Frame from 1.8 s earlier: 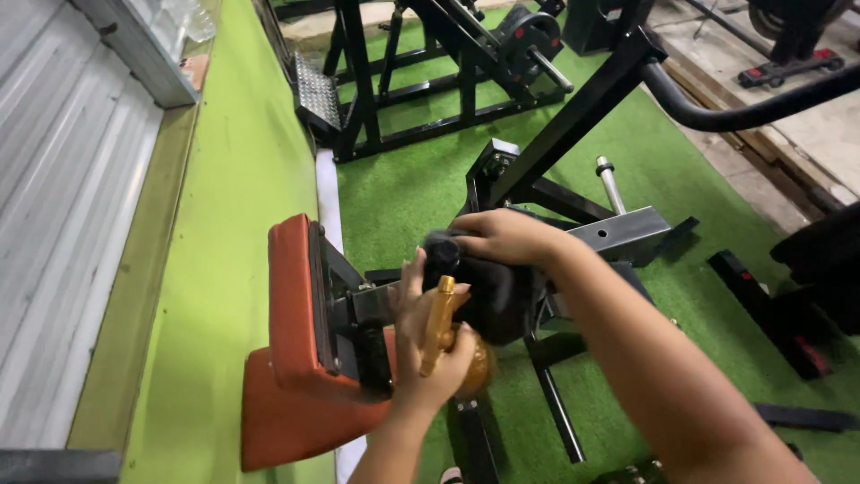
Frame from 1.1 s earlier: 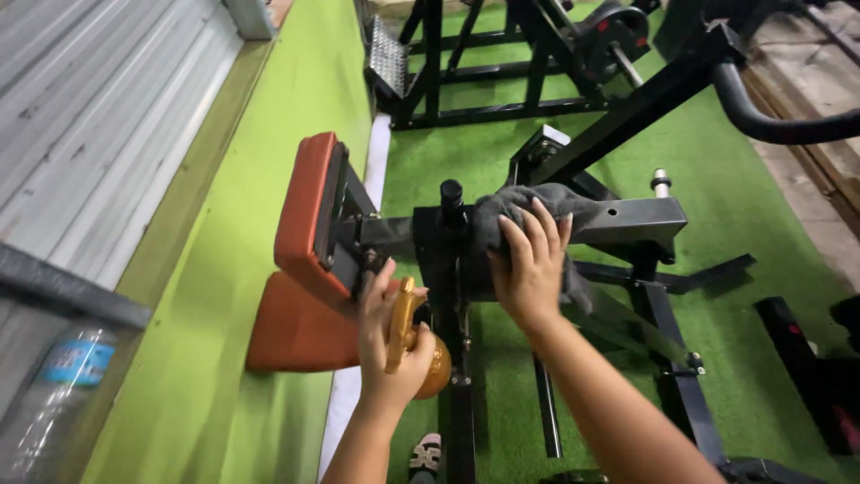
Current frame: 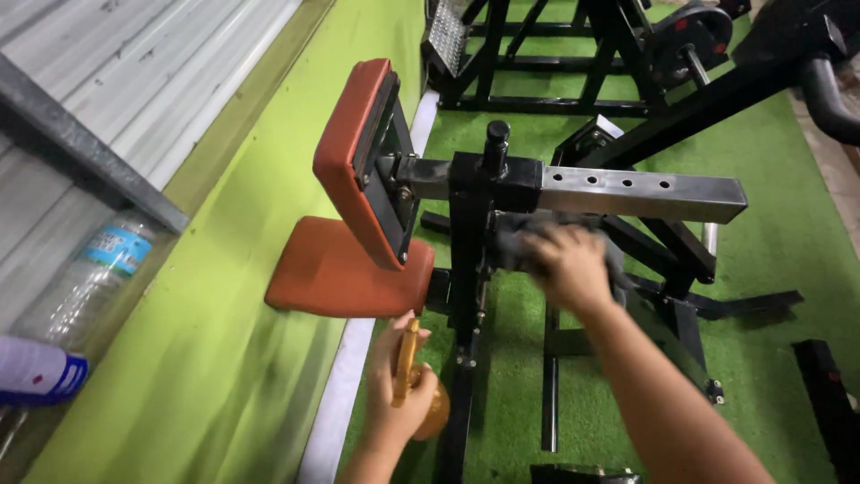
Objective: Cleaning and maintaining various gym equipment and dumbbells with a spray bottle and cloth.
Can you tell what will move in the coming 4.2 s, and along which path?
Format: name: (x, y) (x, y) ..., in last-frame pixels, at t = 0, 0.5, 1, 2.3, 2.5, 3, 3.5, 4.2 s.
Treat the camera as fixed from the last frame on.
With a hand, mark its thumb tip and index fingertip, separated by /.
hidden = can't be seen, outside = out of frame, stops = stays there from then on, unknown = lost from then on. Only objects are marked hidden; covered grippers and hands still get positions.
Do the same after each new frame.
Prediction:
amber spray bottle with gold nozzle: (419, 390) (416, 396) (413, 379) (416, 325) (416, 324) (420, 322) (419, 319) (432, 319)
dark gray cloth: (551, 246) (581, 245) (583, 289) (452, 262) (450, 275) (447, 284) (444, 286) (504, 283)
left hand: (421, 367)/(408, 318) (421, 377)/(422, 344) (426, 360)/(425, 325) (426, 302)/(422, 269) (426, 299)/(424, 275) (432, 300)/(424, 265) (429, 300)/(423, 266) (437, 313)/(437, 296)
right hand: (526, 268)/(516, 240) (518, 244)/(513, 209) (558, 322)/(583, 280) (446, 276)/(453, 265) (445, 289)/(452, 278) (442, 274)/(437, 252) (445, 297)/(448, 276) (502, 286)/(492, 277)

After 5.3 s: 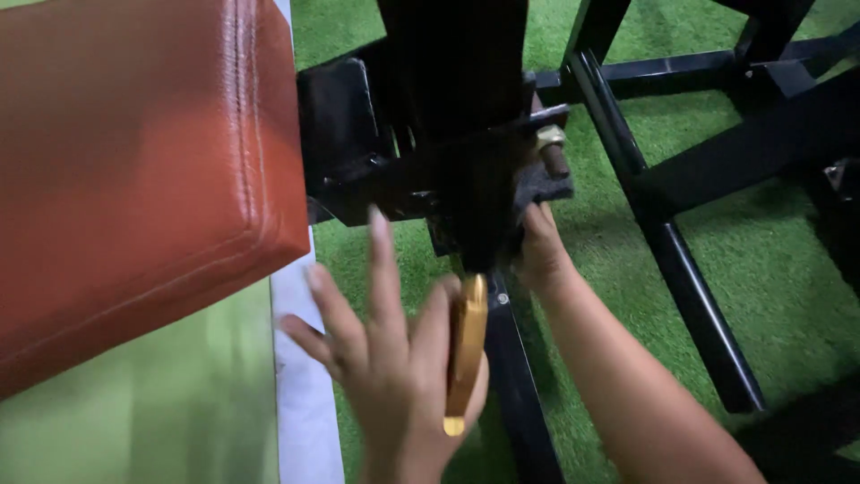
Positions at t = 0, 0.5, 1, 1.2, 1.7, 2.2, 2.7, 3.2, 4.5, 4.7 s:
amber spray bottle with gold nozzle: (464, 363) (464, 381) (458, 348) (432, 352) (419, 357) (411, 355) (409, 375) (411, 469) outside outside
dark gray cloth: (537, 191) (531, 257) (547, 226) (573, 221) (556, 224) (517, 234) (505, 281) (484, 373) (555, 474) (550, 472)
left hand: (463, 301)/(438, 293) (467, 360)/(463, 323) (466, 339)/(457, 294) (439, 337)/(430, 291) (421, 338)/(421, 295) (419, 342)/(407, 297) (420, 360)/(410, 308) (420, 456)/(412, 385) outside outside
right hand: (520, 199)/(511, 184) (521, 250)/(498, 252) (508, 250)/(508, 233) (561, 237)/(539, 216) (497, 267)/(500, 233) (484, 268)/(477, 241) (493, 302)/(485, 281) (494, 340)/(512, 335) (609, 437)/(611, 386) outside/(524, 475)

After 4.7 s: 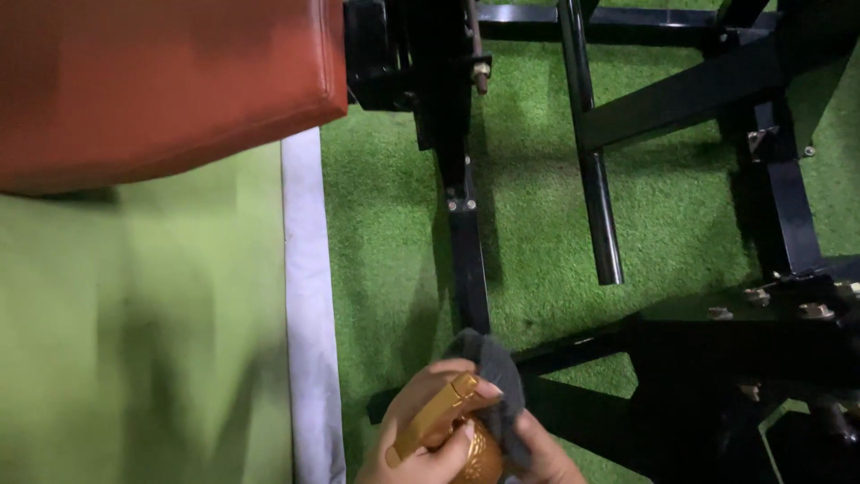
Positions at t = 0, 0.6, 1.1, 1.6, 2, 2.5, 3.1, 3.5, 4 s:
amber spray bottle with gold nozzle: (454, 433) (442, 335) (462, 251) (425, 204) (422, 190) (424, 176) (419, 184) (407, 265) (400, 344)
dark gray cloth: (494, 383) (554, 336) (560, 191) (474, 114) (481, 195) (486, 104) (472, 182) (476, 240) (484, 247)
left hand: (463, 428)/(478, 394) (457, 326)/(449, 311) (473, 248)/(462, 233) (437, 199)/(413, 164) (430, 185)/(405, 156) (434, 173)/(414, 141) (430, 178)/(412, 151) (414, 256)/(394, 231) (394, 336)/(384, 314)
right hand: (523, 415)/(477, 388) (575, 338)/(591, 337) (554, 196)/(586, 194) (484, 136)/(478, 102) (476, 220)/(489, 190) (493, 121)/(494, 92) (480, 195)/(474, 183) (471, 254)/(464, 243) (484, 269)/(469, 254)

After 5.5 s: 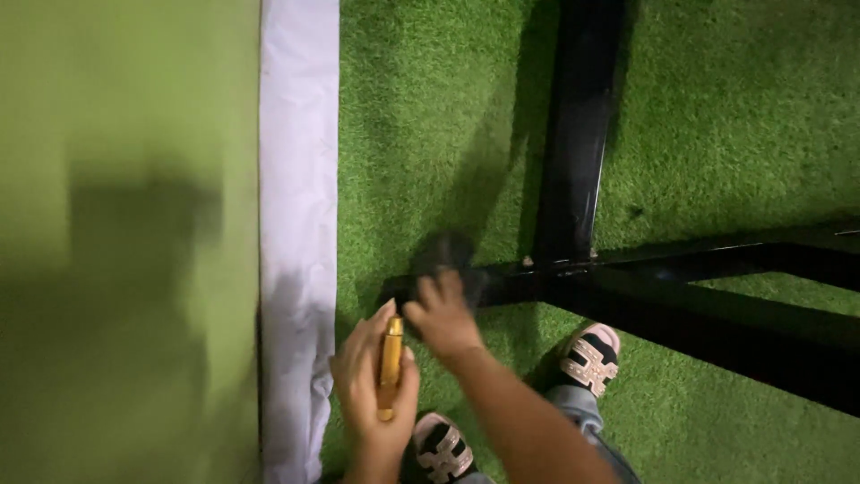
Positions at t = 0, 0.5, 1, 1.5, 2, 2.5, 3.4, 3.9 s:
amber spray bottle with gold nozzle: (390, 372) (403, 390) outside outside outside outside outside outside
dark gray cloth: (446, 266) (510, 274) (675, 320) (592, 352) (746, 456) outside outside outside
left hand: (405, 356)/(384, 311) (418, 375)/(402, 327) (479, 479)/(477, 414) outside outside outside outside outside
right hand: (426, 320)/(413, 305) (502, 321)/(496, 312) (654, 409)/(643, 375) (584, 399)/(564, 369) outside outside outside outside

